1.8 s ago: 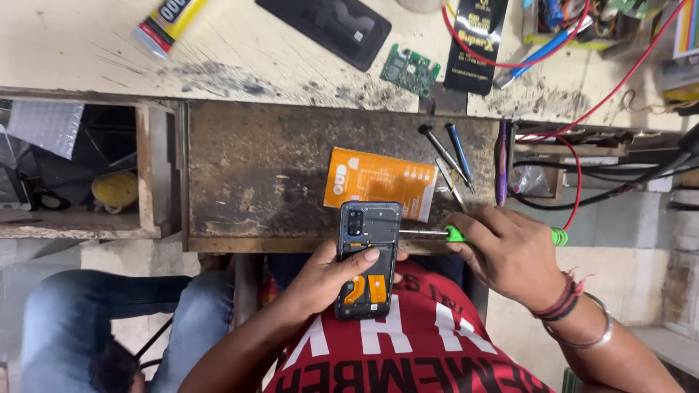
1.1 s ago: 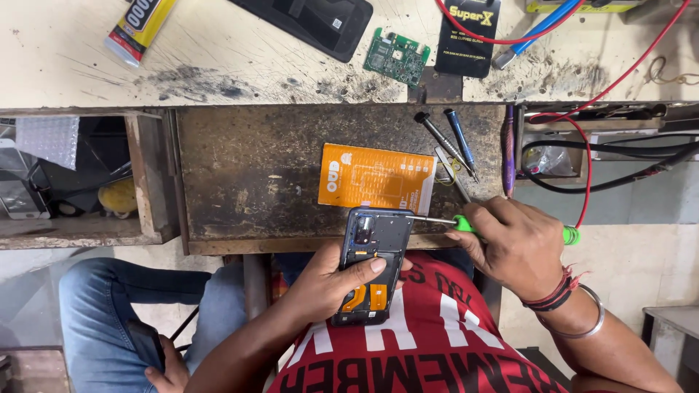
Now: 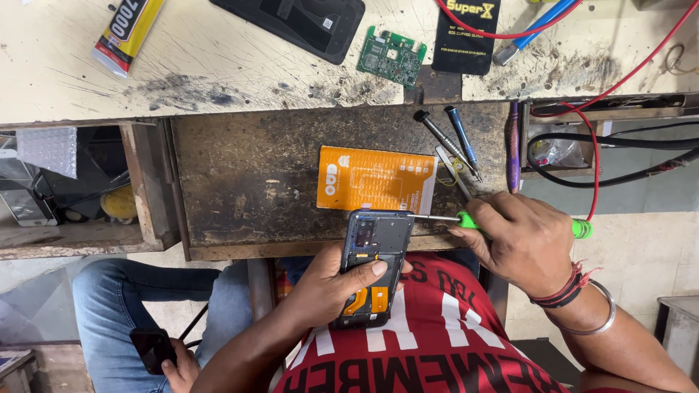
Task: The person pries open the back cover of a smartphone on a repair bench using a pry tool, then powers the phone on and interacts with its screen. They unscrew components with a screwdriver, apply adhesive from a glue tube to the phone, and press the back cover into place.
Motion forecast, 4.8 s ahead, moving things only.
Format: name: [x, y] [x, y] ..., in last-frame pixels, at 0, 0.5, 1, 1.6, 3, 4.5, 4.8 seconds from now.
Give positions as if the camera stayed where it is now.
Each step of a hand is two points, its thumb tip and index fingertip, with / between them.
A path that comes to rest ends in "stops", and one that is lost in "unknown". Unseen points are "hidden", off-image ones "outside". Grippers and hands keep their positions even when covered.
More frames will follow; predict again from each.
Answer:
smartphone with exposed orange flex cables: [372, 267] [376, 269] [378, 269] [383, 270] [338, 216] [351, 233] [351, 235]
green rotary glue-remover tool with red cord: [502, 224] [493, 230] [490, 227] [491, 226] [488, 247] [477, 252] [475, 252]
left hand: [384, 266]/[400, 251] [388, 268]/[404, 258] [391, 267]/[405, 260] [398, 268]/[410, 264] [355, 233]/[356, 216] [369, 252]/[370, 236] [371, 253]/[371, 239]
right hand: [451, 227]/[472, 209] [442, 238]/[460, 216] [439, 234]/[458, 214] [437, 234]/[455, 210] [450, 247]/[455, 222] [436, 252]/[445, 227] [434, 252]/[442, 228]

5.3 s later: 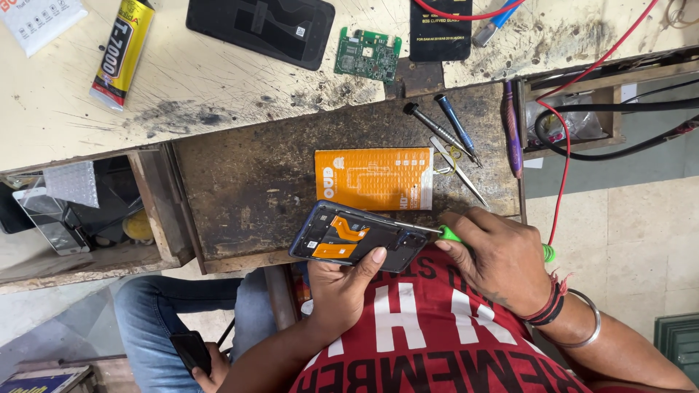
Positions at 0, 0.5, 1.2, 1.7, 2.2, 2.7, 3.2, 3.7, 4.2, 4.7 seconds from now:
smartphone with exposed orange flex cables: [359, 237] [362, 238] [364, 239] [367, 241] [371, 242] [377, 244] [381, 246] [384, 249] [378, 262] [372, 272]
green rotary glue-remover tool with red cord: [481, 240] [478, 239] [472, 236] [468, 235] [465, 235] [460, 232] [462, 228] [467, 220] [498, 209] [514, 202]
left hand: [379, 251]/[380, 239] [380, 253]/[382, 239] [384, 255]/[389, 239] [385, 257]/[390, 241] [390, 260]/[395, 248] [394, 264]/[400, 249] [397, 267]/[404, 250] [397, 271]/[402, 254] [386, 284]/[392, 262] [378, 294]/[381, 276]
right hand: [437, 244]/[445, 218] [434, 244]/[442, 214] [428, 241]/[437, 215] [426, 240]/[434, 212] [423, 239]/[430, 213] [420, 236]/[425, 210] [420, 232]/[427, 204] [424, 226]/[433, 199] [445, 220]/[454, 193] [457, 220]/[465, 187]

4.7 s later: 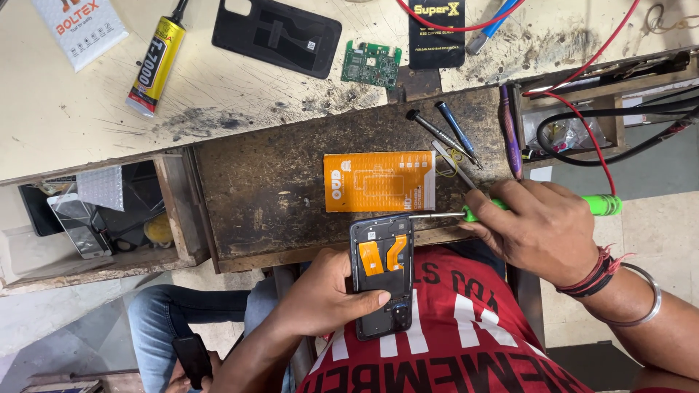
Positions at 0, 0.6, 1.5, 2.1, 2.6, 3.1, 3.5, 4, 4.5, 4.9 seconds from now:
smartphone with exposed orange flex cables: [381, 276] [384, 277] [387, 278] [401, 282] [396, 280] [403, 288] [400, 282] [399, 281] [406, 284] [407, 283]
green rotary glue-remover tool with red cord: [519, 210] [513, 211] [509, 213] [515, 200] [510, 223] [525, 205] [520, 224] [518, 225] [516, 229] [511, 225]
left hand: [388, 297]/[390, 280] [389, 298]/[390, 282] [389, 298]/[390, 281] [397, 306]/[401, 287] [398, 300]/[400, 283] [398, 314]/[398, 297] [400, 304]/[403, 288] [400, 302]/[402, 285] [406, 305]/[406, 286] [408, 304]/[402, 284]
right hand: [464, 227]/[472, 195] [460, 227]/[466, 201] [454, 229]/[462, 199] [465, 209]/[470, 176] [460, 237]/[467, 208] [472, 212]/[484, 188] [469, 239]/[477, 211] [467, 238]/[473, 210] [466, 243]/[473, 213] [460, 237]/[466, 206]

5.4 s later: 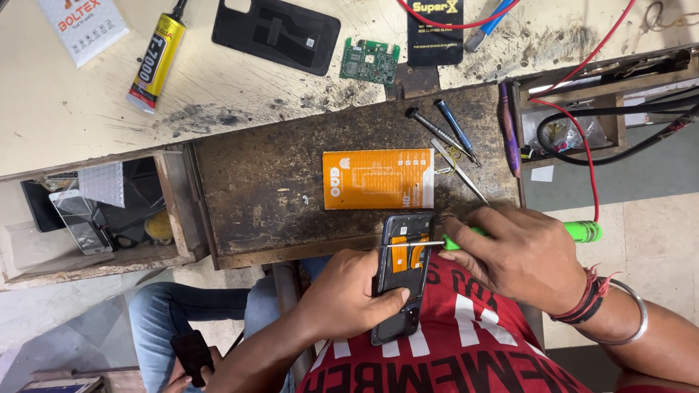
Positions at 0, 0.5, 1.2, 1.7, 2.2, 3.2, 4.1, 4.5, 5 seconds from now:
smartphone with exposed orange flex cables: [402, 277] [402, 277] [414, 275] [410, 205] [362, 224] [355, 231] [360, 233] [365, 236] [373, 240]
green rotary glue-remover tool with red cord: [497, 237] [499, 234] [471, 209] [506, 199] [477, 243] [489, 246] [483, 246] [480, 246] [476, 245]
left hand: [406, 296]/[392, 278] [406, 295]/[396, 276] [414, 295]/[409, 273] [375, 257]/[379, 229] [388, 243]/[387, 233] [380, 251]/[383, 241] [386, 253]/[387, 245] [389, 256]/[392, 250] [396, 260]/[397, 252]
right hand: [447, 257]/[447, 224] [448, 249]/[452, 218] [446, 236]/[447, 196] [468, 209]/[476, 191] [449, 246]/[456, 226] [455, 248]/[460, 223] [446, 247]/[453, 223] [443, 247]/[449, 221] [441, 249]/[447, 221]

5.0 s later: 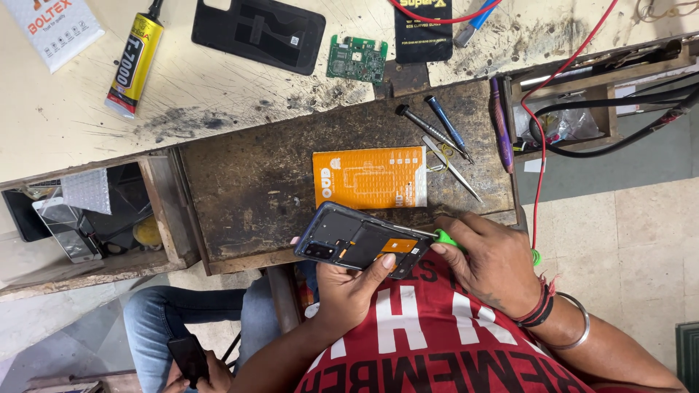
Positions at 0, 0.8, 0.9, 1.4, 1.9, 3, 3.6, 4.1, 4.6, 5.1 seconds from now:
smartphone with exposed orange flex cables: [364, 241] [368, 243] [369, 245] [372, 243] [374, 243] [364, 179] [368, 173] stops
green rotary glue-remover tool with red cord: [469, 243] [461, 242] [461, 242] [457, 237] [451, 232] [494, 224] [488, 238] [488, 287] [492, 330] [490, 319]
left hand: [388, 260]/[389, 252] [395, 264]/[399, 251] [396, 264]/[399, 252] [399, 263]/[401, 250] [402, 265]/[404, 250] [367, 191]/[364, 173] [378, 257]/[385, 216] [395, 291]/[398, 288] [404, 341]/[406, 336] [400, 334]/[399, 333]
right hand: [433, 247]/[439, 219] [424, 246]/[430, 222] [423, 245]/[430, 221] [419, 238]/[425, 215] [413, 233]/[418, 211] [474, 219]/[476, 203] [454, 237]/[463, 220] [439, 304]/[446, 281] [454, 351]/[465, 331] [460, 341]/[466, 322]

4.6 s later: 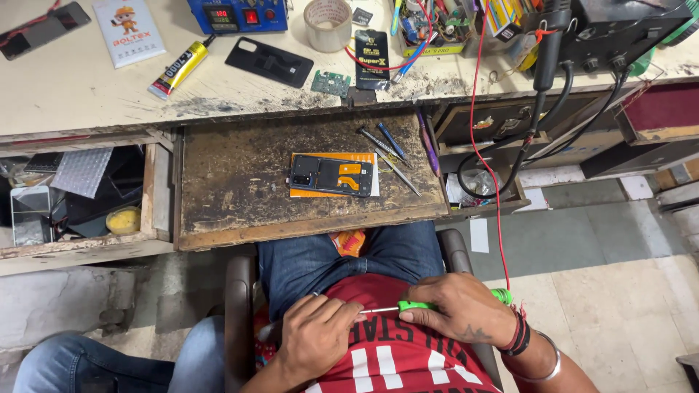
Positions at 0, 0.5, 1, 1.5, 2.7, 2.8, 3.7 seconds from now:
green rotary glue-remover tool with red cord: [437, 305] [435, 298] [434, 263] [435, 271] [459, 13] stops
left hand: [357, 313]/[359, 306] [354, 312]/[353, 310] [349, 283]/[345, 250] [347, 286]/[348, 279] [297, 228]/[294, 213] [302, 226]/[298, 211] [304, 219]/[303, 206]
right hand: [403, 318]/[413, 308] [409, 312]/[414, 303] [401, 274]/[405, 264] [407, 279]/[411, 276] outside outside outside

